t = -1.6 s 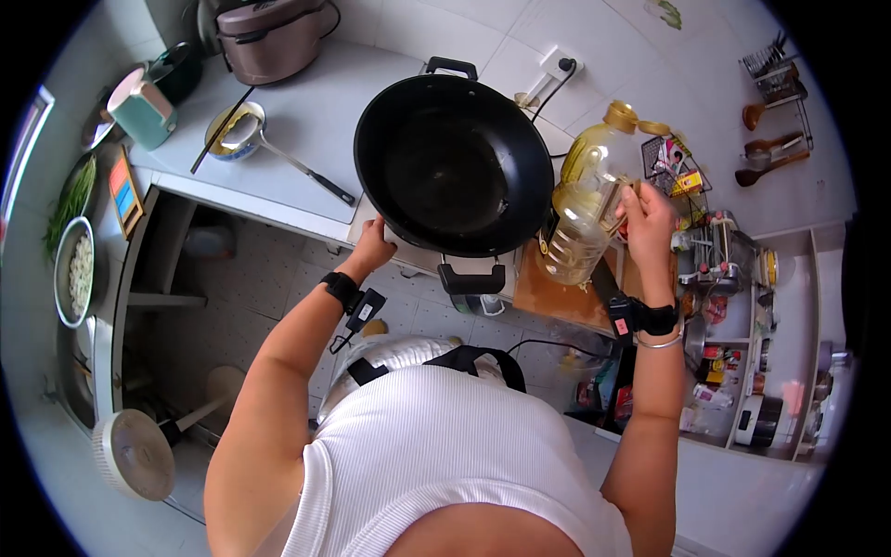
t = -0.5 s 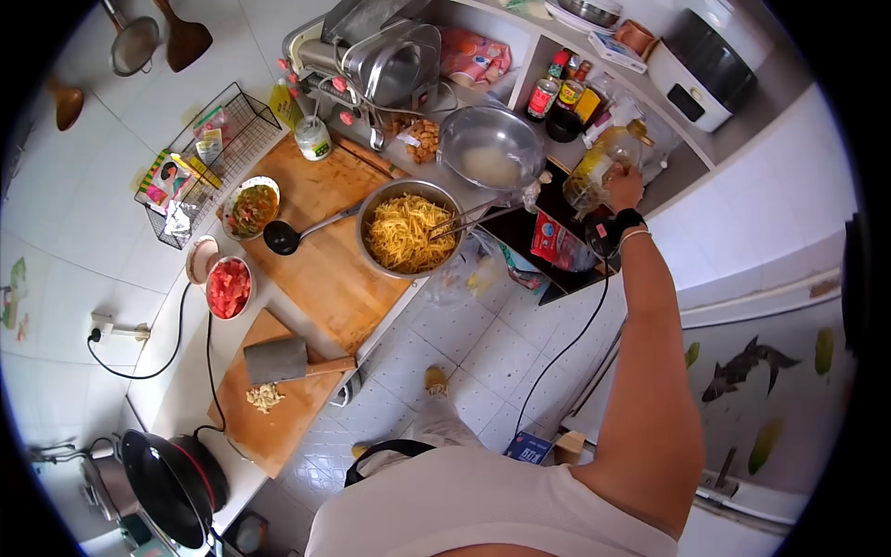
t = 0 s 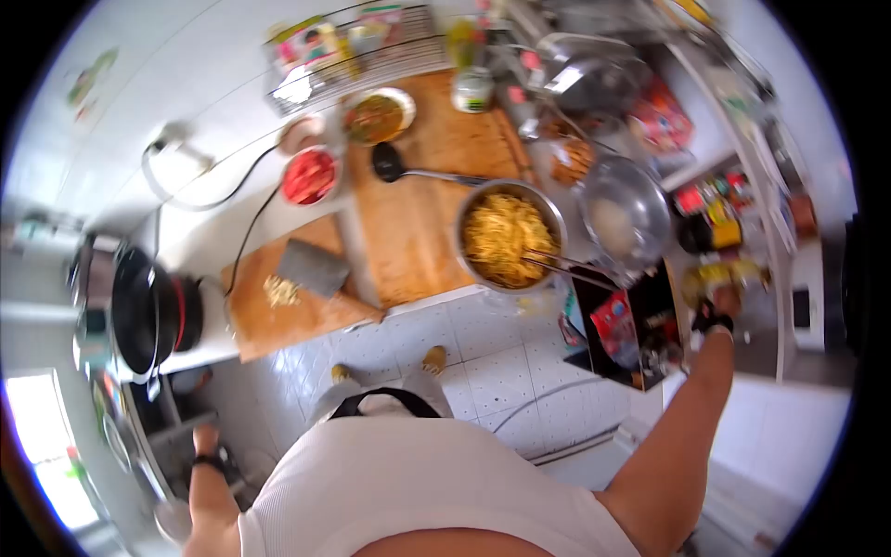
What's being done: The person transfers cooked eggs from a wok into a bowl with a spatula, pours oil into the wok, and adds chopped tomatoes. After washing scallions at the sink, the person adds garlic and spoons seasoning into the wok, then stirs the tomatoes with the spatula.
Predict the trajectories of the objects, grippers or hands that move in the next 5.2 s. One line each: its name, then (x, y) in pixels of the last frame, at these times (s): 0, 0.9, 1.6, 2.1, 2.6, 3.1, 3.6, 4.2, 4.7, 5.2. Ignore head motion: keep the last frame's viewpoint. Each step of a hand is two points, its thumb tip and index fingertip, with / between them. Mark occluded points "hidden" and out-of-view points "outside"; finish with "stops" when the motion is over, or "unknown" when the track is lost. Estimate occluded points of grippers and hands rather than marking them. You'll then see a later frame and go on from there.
white tomato bowl: (309, 177) (322, 177) (236, 304) (163, 429) (149, 445) (144, 456) (133, 466) (135, 456) (133, 388) (147, 341)
long metal spatula: (130, 345) (130, 345) (130, 345) (130, 345) (130, 345) (130, 345) (130, 345) (120, 354) (110, 370) (131, 370)
chopped tomatoes: (309, 177) (320, 176) (233, 304) (162, 430) (148, 445) (143, 456) (132, 466) (134, 457) (131, 388) (145, 341)
left hand: (215, 425)/(212, 428) (325, 197)/(329, 191) (215, 344)/(231, 317) (164, 460)/(165, 436) (154, 471)/(152, 451) (152, 478)/(148, 462) (139, 486)/(136, 470) (141, 477)/(138, 461) (132, 406)/(134, 392) (147, 362)/(152, 350)
right hand: (720, 289)/(722, 291) (565, 458)/(571, 451) (498, 381)/(499, 377) (327, 344)/(323, 335) (202, 381)/(199, 376) (204, 413)/(202, 410) (151, 357)/(142, 345) (137, 373)/(140, 372) (142, 412)/(142, 399) (165, 416)/(166, 404)

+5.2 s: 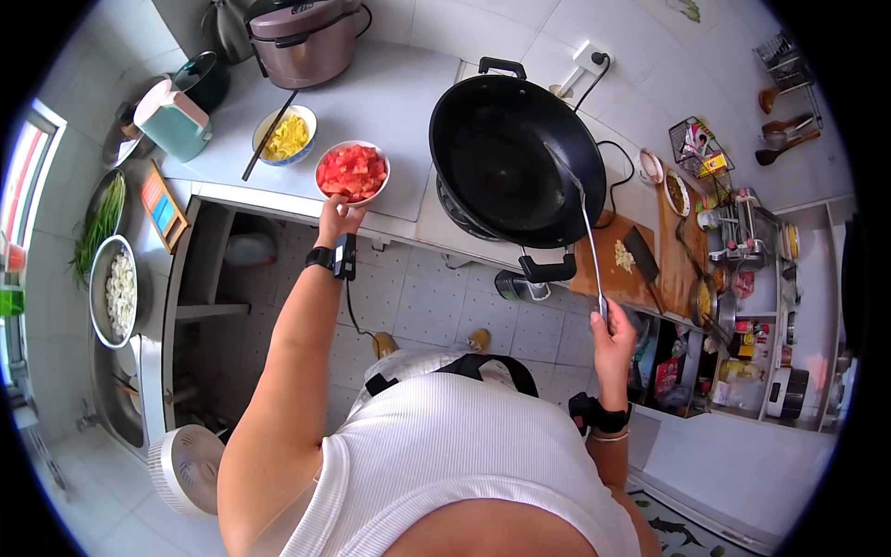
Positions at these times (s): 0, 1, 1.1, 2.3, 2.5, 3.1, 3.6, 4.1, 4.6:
white tomato bowl: (352, 174) (348, 170) (348, 170) (356, 262) (391, 277) (501, 272) (500, 241) (483, 219) (471, 223)
long metal spatula: (588, 230) (602, 232) (603, 238) (595, 257) (599, 247) (594, 236) stops
chopped tomatoes: (351, 171) (348, 170) (348, 170) (352, 256) (384, 271) (490, 264) (491, 238) (475, 215) (462, 218)
left hand: (343, 200)/(345, 190) (443, 202)/(436, 180) (450, 199)/(448, 176) (349, 303)/(346, 263) (381, 323)/(376, 281) (492, 307)/(473, 268) (478, 271)/(471, 238) (460, 253)/(458, 224) (447, 256)/(447, 227)
right hand: (594, 315)/(601, 300) (613, 321)/(618, 306) (612, 321)/(617, 306) (593, 324)/(596, 311) (603, 306)/(606, 293) (611, 295)/(611, 281) (610, 297)/(610, 298) (605, 298)/(607, 303) (604, 299)/(608, 306)

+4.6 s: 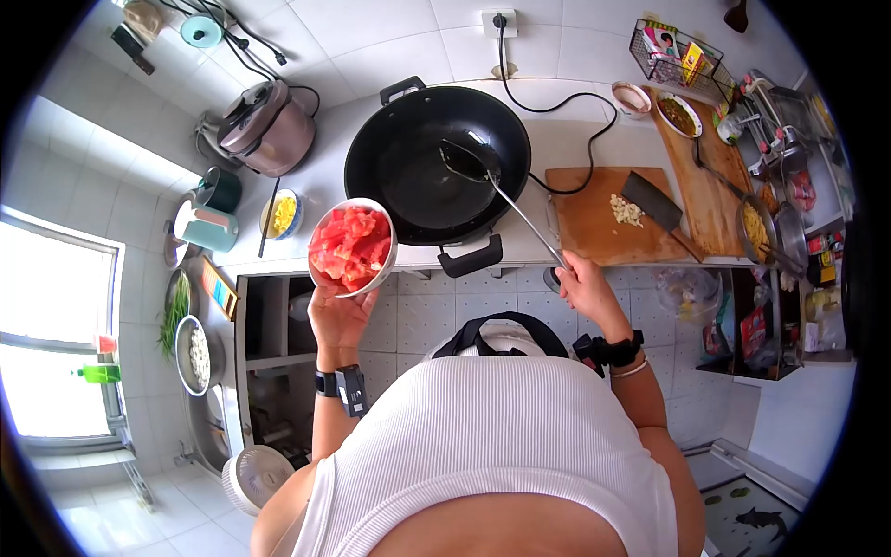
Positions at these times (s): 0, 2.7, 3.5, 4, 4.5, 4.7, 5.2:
white tomato bowl: (352, 248) (356, 252) (375, 196) (411, 175) (420, 186) (413, 184) (398, 177)
long metal spatula: (515, 207) (515, 205) (503, 171) (495, 178) (511, 198) (519, 197) (475, 168)
chopped tomatoes: (349, 246) (353, 252) (372, 190) (411, 165) (431, 178) (440, 186) (440, 181)
left hand: (332, 281)/(346, 257) (336, 283)/(349, 263) (344, 220)/(356, 206) (384, 179)/(390, 181) (406, 165)/(401, 175) (403, 174)/(396, 176) (377, 169)/(376, 179)
right hand: (558, 270)/(567, 277) (558, 270)/(564, 277) (572, 248)/(565, 234) (558, 232)/(555, 214) (549, 233)/(556, 232) (550, 228)/(557, 226) (554, 203)/(533, 173)

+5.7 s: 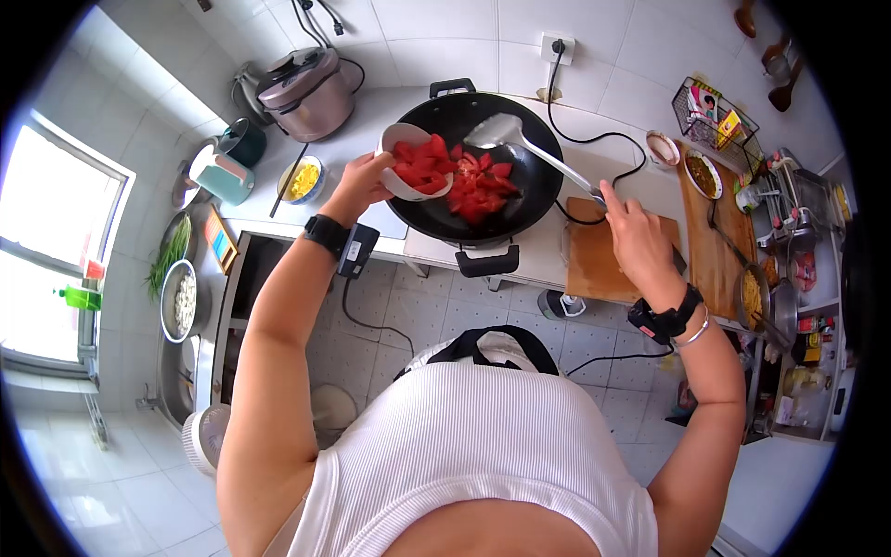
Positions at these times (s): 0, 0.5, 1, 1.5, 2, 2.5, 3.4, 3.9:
white tomato bowl: (415, 163) (419, 165) (417, 165) (407, 159) (361, 173) (300, 221) (347, 185) (351, 178)
long metal spatula: (547, 159) (528, 178) (492, 160) (541, 174) (513, 172) (476, 160) (475, 167) (491, 195)
chopped tomatoes: (464, 180) (468, 189) (464, 187) (464, 184) (452, 180) (441, 195) (434, 183) (423, 177)
left hand: (391, 159)/(395, 161) (406, 164)/(405, 162) (407, 165)/(407, 159) (390, 162)/(393, 158) (343, 191)/(363, 183) (297, 239)/(314, 231) (359, 206)/(369, 194) (358, 194)/(362, 186)
right hand: (624, 224)/(608, 186) (593, 212)/(572, 184) (577, 199)/(550, 167) (620, 211)/(603, 186) (568, 197)/(572, 197) (516, 177)/(519, 166) (514, 197)/(515, 180) (535, 222)/(543, 208)

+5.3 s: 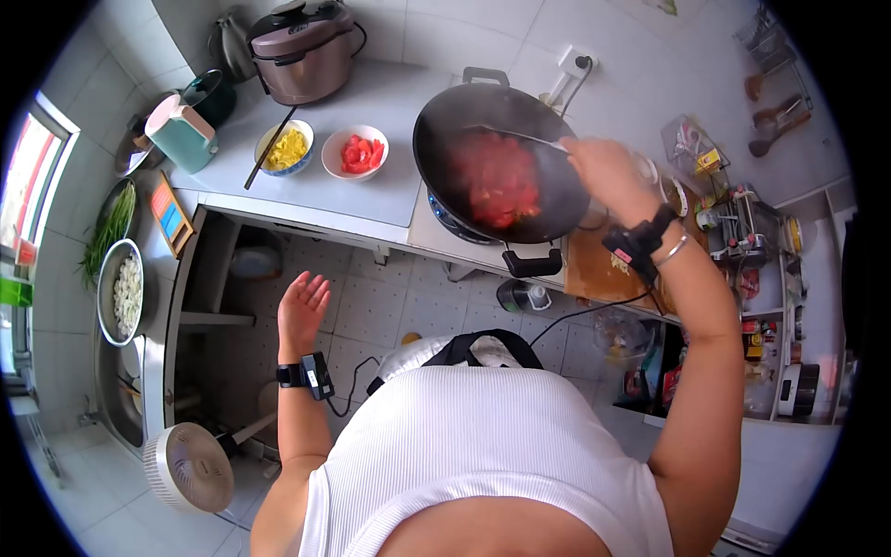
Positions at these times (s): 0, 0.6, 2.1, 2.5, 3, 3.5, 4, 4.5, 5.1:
long metal spatula: (526, 136) (554, 184) (533, 175) (533, 183) (542, 147) (557, 210) (548, 181) (561, 211) hidden
chopped tomatoes: (497, 177) (489, 177) (460, 175) (473, 187) (487, 181) (487, 180) (505, 192) (511, 217) hidden
left hand: (299, 282)/(308, 273) (297, 282)/(306, 272) (289, 318)/(299, 310) (294, 316)/(302, 306) (307, 306)/(316, 296) (313, 303)/(323, 294) (351, 348)/(354, 335) (447, 500)/(443, 493) (458, 510)/(456, 505)
right hand: (574, 165)/(570, 155) (611, 206)/(609, 197) (578, 194)/(573, 197) (606, 197)/(600, 184) (574, 162)/(572, 157) (622, 232)/(615, 214) (585, 221)/(586, 202) (521, 354)/(508, 356) (416, 449)/(416, 449)

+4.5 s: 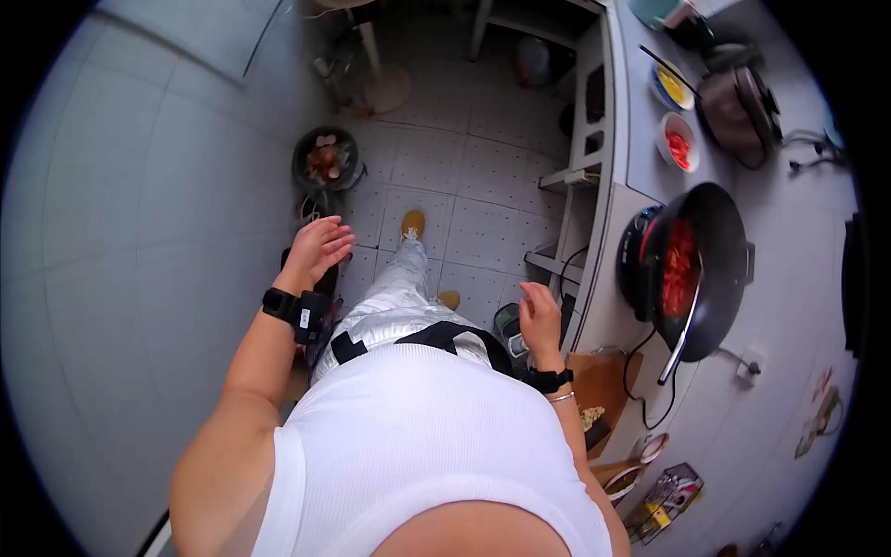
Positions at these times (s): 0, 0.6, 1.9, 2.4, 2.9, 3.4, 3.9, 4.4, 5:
green scallion: hidden hidden (313, 222) (306, 203) (307, 208) (308, 216) (305, 218) (305, 211) (311, 188)
left hand: (331, 222)/(339, 219) (290, 260)/(295, 258) (314, 251)/(305, 241) (312, 242)/(304, 241) (313, 225)/(306, 213) (309, 236)/(306, 230) (305, 216)/(305, 221) (295, 211)/(301, 215) (298, 213)/(294, 219)
right hand: (524, 302)/(523, 286) (374, 203)/(373, 204) (315, 225)/(311, 219) (308, 218)/(302, 217) (314, 230)/(302, 224) (318, 211)/(311, 204) (312, 217)/(307, 215) (306, 207)/(308, 207) (317, 180)/(316, 183)

